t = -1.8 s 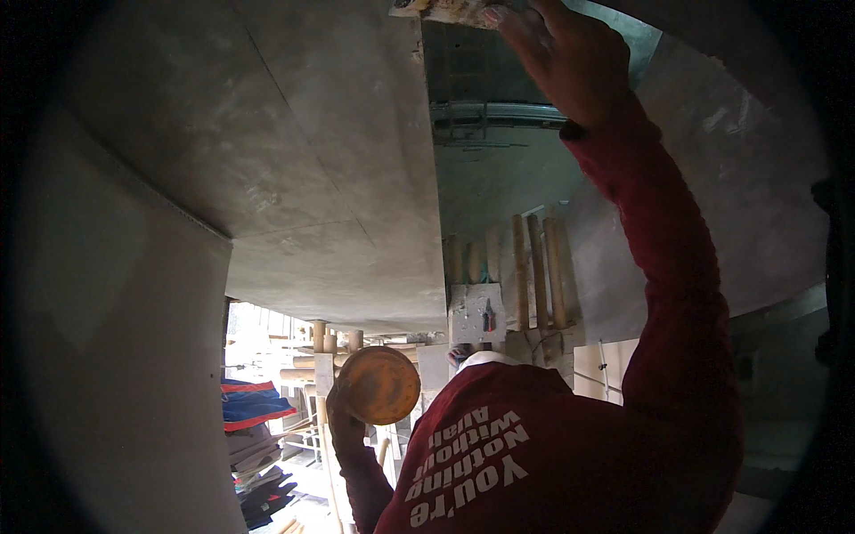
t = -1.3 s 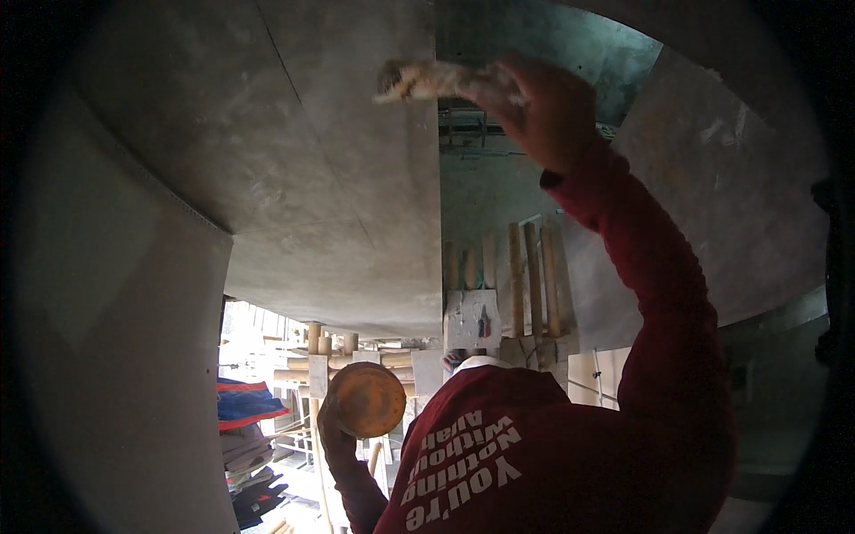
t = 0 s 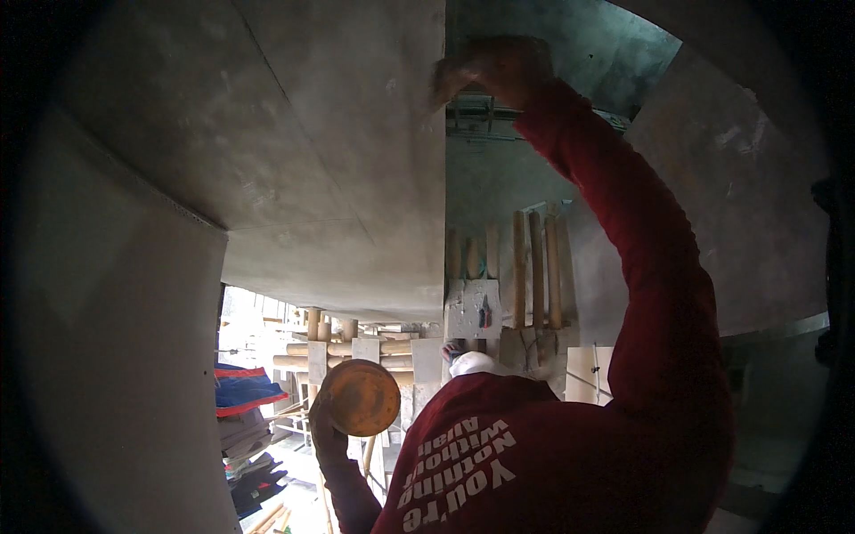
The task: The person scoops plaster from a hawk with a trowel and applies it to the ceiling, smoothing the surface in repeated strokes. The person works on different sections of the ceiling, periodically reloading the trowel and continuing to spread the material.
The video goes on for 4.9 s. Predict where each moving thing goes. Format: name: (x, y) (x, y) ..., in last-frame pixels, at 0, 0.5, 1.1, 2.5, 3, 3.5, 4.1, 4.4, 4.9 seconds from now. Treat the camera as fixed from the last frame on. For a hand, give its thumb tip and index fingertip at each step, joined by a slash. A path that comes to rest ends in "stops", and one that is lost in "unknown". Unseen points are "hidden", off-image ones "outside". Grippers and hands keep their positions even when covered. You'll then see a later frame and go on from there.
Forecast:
metal putty knife: (457, 73) (424, 72) (442, 57) (404, 74) (434, 76) (389, 79) (388, 90) (435, 74) (384, 84)
round orange plaster container: (361, 398) (363, 385) (363, 389) (362, 389) (361, 381) (368, 375) (362, 374) (360, 389) (367, 384)
left hand: (329, 400)/(335, 386) (337, 388)/(339, 374) (343, 399)/(336, 384) (334, 393)/(337, 379) (333, 383)/(336, 371) (342, 381)/(337, 361) (331, 375)/(336, 361) (331, 391)/(336, 380) (335, 382)/(341, 370)
right hand: (453, 73)/(466, 63) (430, 74)/(449, 54) (444, 56)/(454, 41) (429, 95)/(445, 48) (443, 77)/(453, 55) (427, 75)/(454, 56) (422, 93)/(451, 51) (446, 67)/(468, 48) (416, 66)/(438, 45)

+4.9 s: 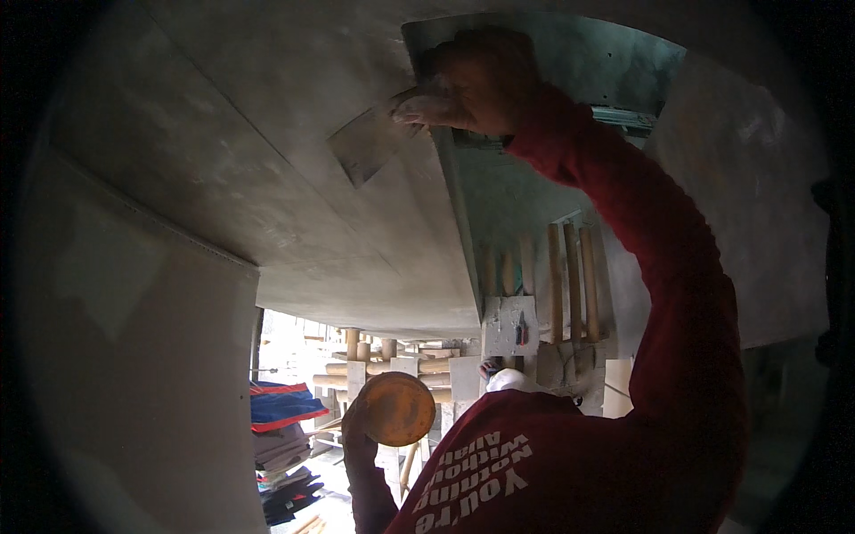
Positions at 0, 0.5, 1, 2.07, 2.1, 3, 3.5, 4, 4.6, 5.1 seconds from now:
metal putty knife: (385, 128) (563, 165) (556, 209) (466, 134) (446, 146) (400, 138) (369, 135) (447, 126) (512, 95) (439, 46)
round orange plaster container: (397, 409) (392, 419) (405, 422) (396, 406) (398, 403) (392, 407) (396, 402) (388, 419) (384, 423) (405, 411)
left hand: (366, 408)/(372, 395) (375, 429)/(373, 415) (381, 425)/(384, 411) (377, 410)/(375, 399) (381, 408)/(377, 397) (370, 413)/(370, 400) (371, 405)/(375, 394) (370, 426)/(371, 417) (363, 429)/(364, 419) (376, 414)/(387, 399)
right hand: (414, 106)/(433, 80) (557, 161)/(561, 203) (545, 196)/(554, 257) (468, 122)/(491, 98) (460, 136)/(486, 106) (422, 117)/(445, 96) (404, 123)/(433, 85) (464, 108)/(491, 90) (514, 105)/(522, 76) (475, 90)/(520, 64)

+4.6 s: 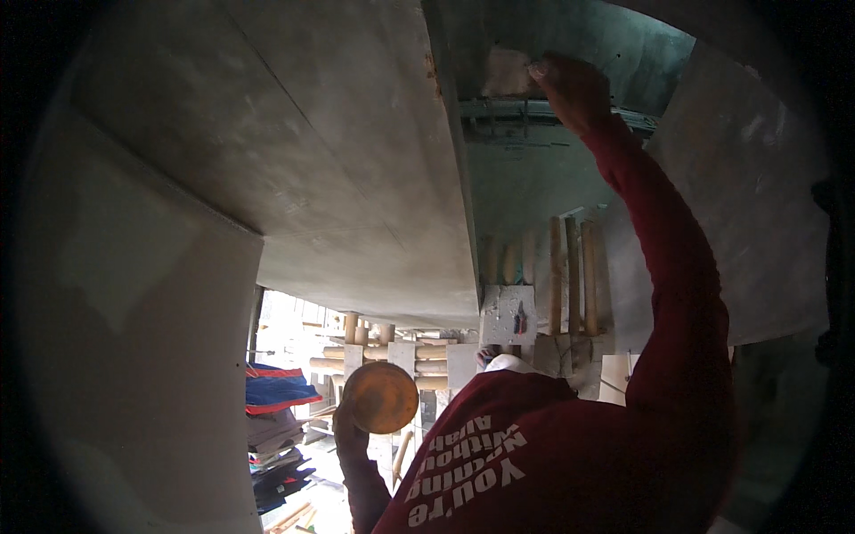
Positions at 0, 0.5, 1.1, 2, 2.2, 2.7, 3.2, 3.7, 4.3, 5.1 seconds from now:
metal putty knife: (518, 73) (453, 20) (420, 89) (405, 124) (421, 125) (409, 115) (430, 109) (504, 76) (475, 87) (402, 120)
round orange plaster container: (381, 398) (402, 384) (392, 387) (394, 375) (383, 387) (384, 382) (383, 382) (378, 396) (380, 387) (384, 373)
left hand: (359, 402)/(360, 392) (373, 385)/(384, 372) (360, 388)/(374, 375) (367, 378)/(371, 365) (359, 389)/(361, 378) (361, 386)/(365, 376) (360, 388)/(363, 378) (362, 403)/(360, 394) (361, 392)/(361, 383) (370, 378)/(366, 368)
right hand: (520, 82)/(529, 57) (485, 59)/(525, 39) (441, 99)/(468, 68) (431, 112)/(457, 85) (434, 111)/(460, 84) (437, 105)/(465, 85) (454, 110)/(465, 83) (492, 83)/(498, 66) (487, 98)/(492, 72) (433, 113)/(450, 76)

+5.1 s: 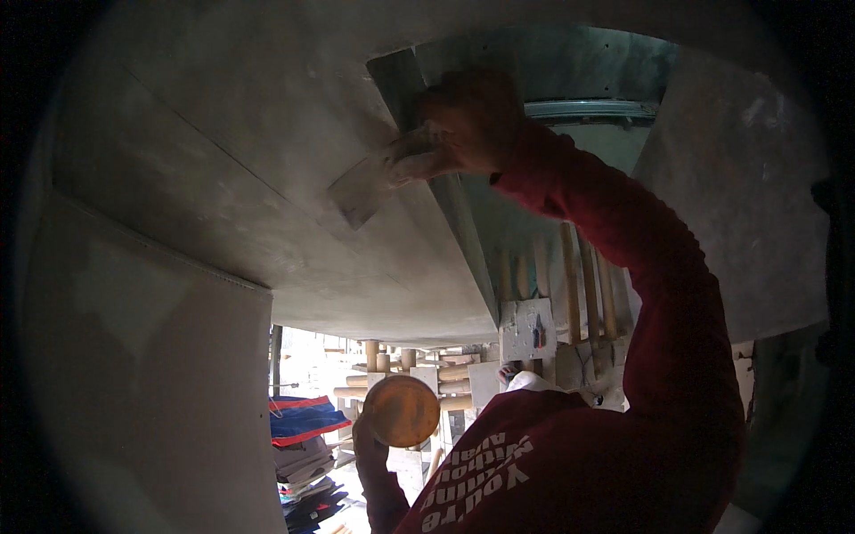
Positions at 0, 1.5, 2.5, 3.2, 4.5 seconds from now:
metal putty knife: (383, 174) (475, 148) (454, 160) (461, 210) (491, 315)
round orange plaster container: (402, 411) (404, 435) (395, 433) (416, 417) (421, 415)
left hand: (388, 418)/(384, 408) (398, 445)/(385, 431) (391, 439)/(379, 427) (403, 427)/(398, 415) (409, 428)/(404, 417)
right hand: (415, 162)/(426, 118) (485, 177)/(483, 141) (469, 191)/(460, 165) (477, 244)/(474, 206) (505, 341)/(510, 318)

